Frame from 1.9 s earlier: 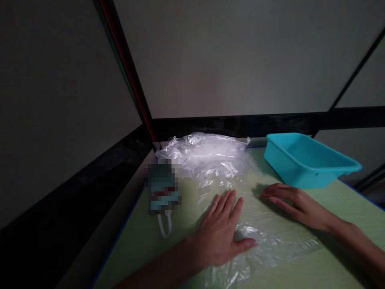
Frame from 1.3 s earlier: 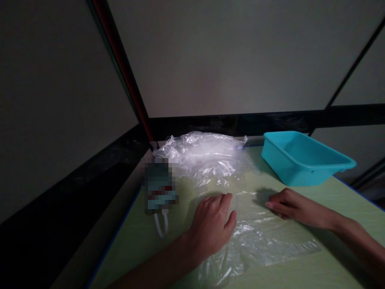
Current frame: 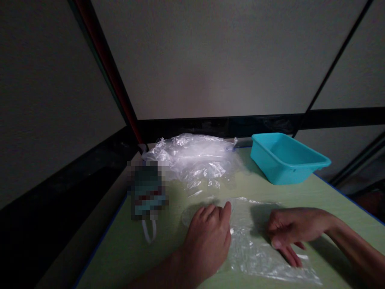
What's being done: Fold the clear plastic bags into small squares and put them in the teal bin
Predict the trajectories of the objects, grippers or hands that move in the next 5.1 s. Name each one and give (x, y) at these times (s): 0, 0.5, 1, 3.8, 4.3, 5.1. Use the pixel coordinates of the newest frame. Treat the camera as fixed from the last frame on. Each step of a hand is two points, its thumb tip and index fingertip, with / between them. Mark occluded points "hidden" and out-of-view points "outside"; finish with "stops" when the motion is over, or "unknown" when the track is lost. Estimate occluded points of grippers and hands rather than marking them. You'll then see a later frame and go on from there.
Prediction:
clear plastic glove-shaped bag: (247, 239) (239, 245) (245, 246) (242, 244) (243, 244) (240, 237)
left hand: (224, 225)/(232, 207) (222, 221)/(230, 209) (221, 217)/(228, 209) unknown
right hand: (268, 244)/(301, 268) (279, 283)/(294, 286) (252, 223)/(259, 233) (241, 217)/(228, 202) (240, 216)/(228, 201) (243, 220)/(227, 198)

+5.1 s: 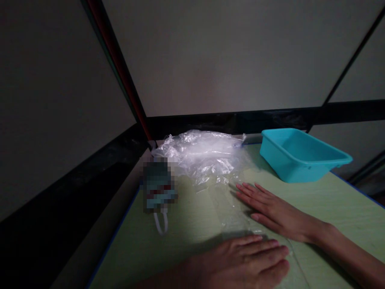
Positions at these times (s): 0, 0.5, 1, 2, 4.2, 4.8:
clear plastic glove-shaped bag: (250, 233) (249, 233) (249, 233) (256, 236) (261, 249) (253, 217)
left hand: (277, 288)/(284, 265) outside/(284, 269) outside/(285, 271) (262, 271)/(262, 230) (232, 212)/(256, 228) (238, 225)/(254, 219)
right hand: (252, 217)/(236, 195) (252, 217)/(237, 193) (251, 217)/(235, 194) (255, 207)/(240, 186) unknown

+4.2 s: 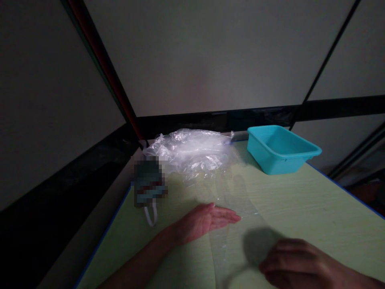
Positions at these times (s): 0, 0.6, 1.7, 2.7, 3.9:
clear plastic glove-shaped bag: (239, 233) (233, 205) (226, 200) (224, 200) (222, 202)
left hand: (215, 202)/(237, 216) (220, 213)/(235, 207) (208, 192)/(212, 180) (214, 208)/(216, 178) (236, 246)/(236, 209)

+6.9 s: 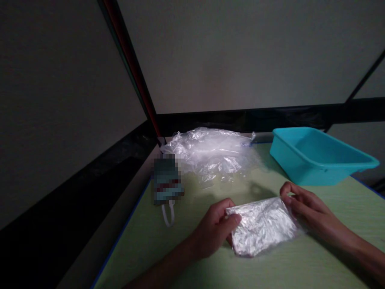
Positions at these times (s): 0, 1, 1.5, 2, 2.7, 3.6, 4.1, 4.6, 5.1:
clear plastic glove-shaped bag: (263, 226) (255, 230) (250, 236) (251, 235) (251, 235) (251, 237) (250, 236) (248, 235) (245, 230)
left hand: (243, 217)/(234, 223) (227, 206)/(220, 194) (216, 203)/(214, 184) (216, 202)/(217, 191) (219, 202)/(219, 198) (221, 205)/(221, 206) (221, 205)/(223, 203) (219, 203)/(221, 197) (219, 204)/(223, 197)
right hand: (283, 196)/(288, 206) (268, 197)/(272, 206) (286, 231)/(299, 242) (282, 235)/(259, 192) (258, 232)/(242, 194) unknown

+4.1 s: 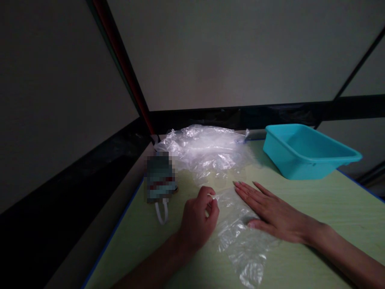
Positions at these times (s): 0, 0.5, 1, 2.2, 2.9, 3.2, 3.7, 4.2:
left hand: (215, 201)/(216, 199) (213, 199)/(215, 194) (213, 201)/(217, 193) (243, 242)/(230, 194) (228, 214)/(231, 192) (228, 213)/(231, 193) (235, 229)/(229, 190) (235, 225)/(229, 190)
right hand: (248, 227)/(236, 190) (247, 228)/(236, 190) (243, 224)/(240, 190) (240, 228)/(235, 191) (242, 226)/(237, 189) (241, 227)/(237, 189) (245, 224)/(240, 189) (245, 225)/(240, 189)

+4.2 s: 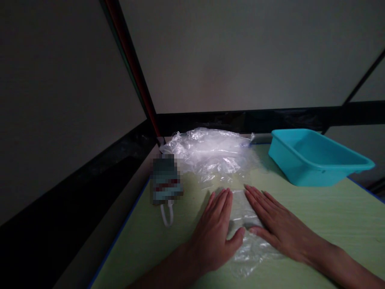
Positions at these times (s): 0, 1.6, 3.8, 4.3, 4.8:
left hand: (240, 230)/(235, 194) (241, 230)/(234, 194) (235, 203)/(239, 201) stops
right hand: (250, 231)/(246, 193) (258, 219)/(251, 188) unknown

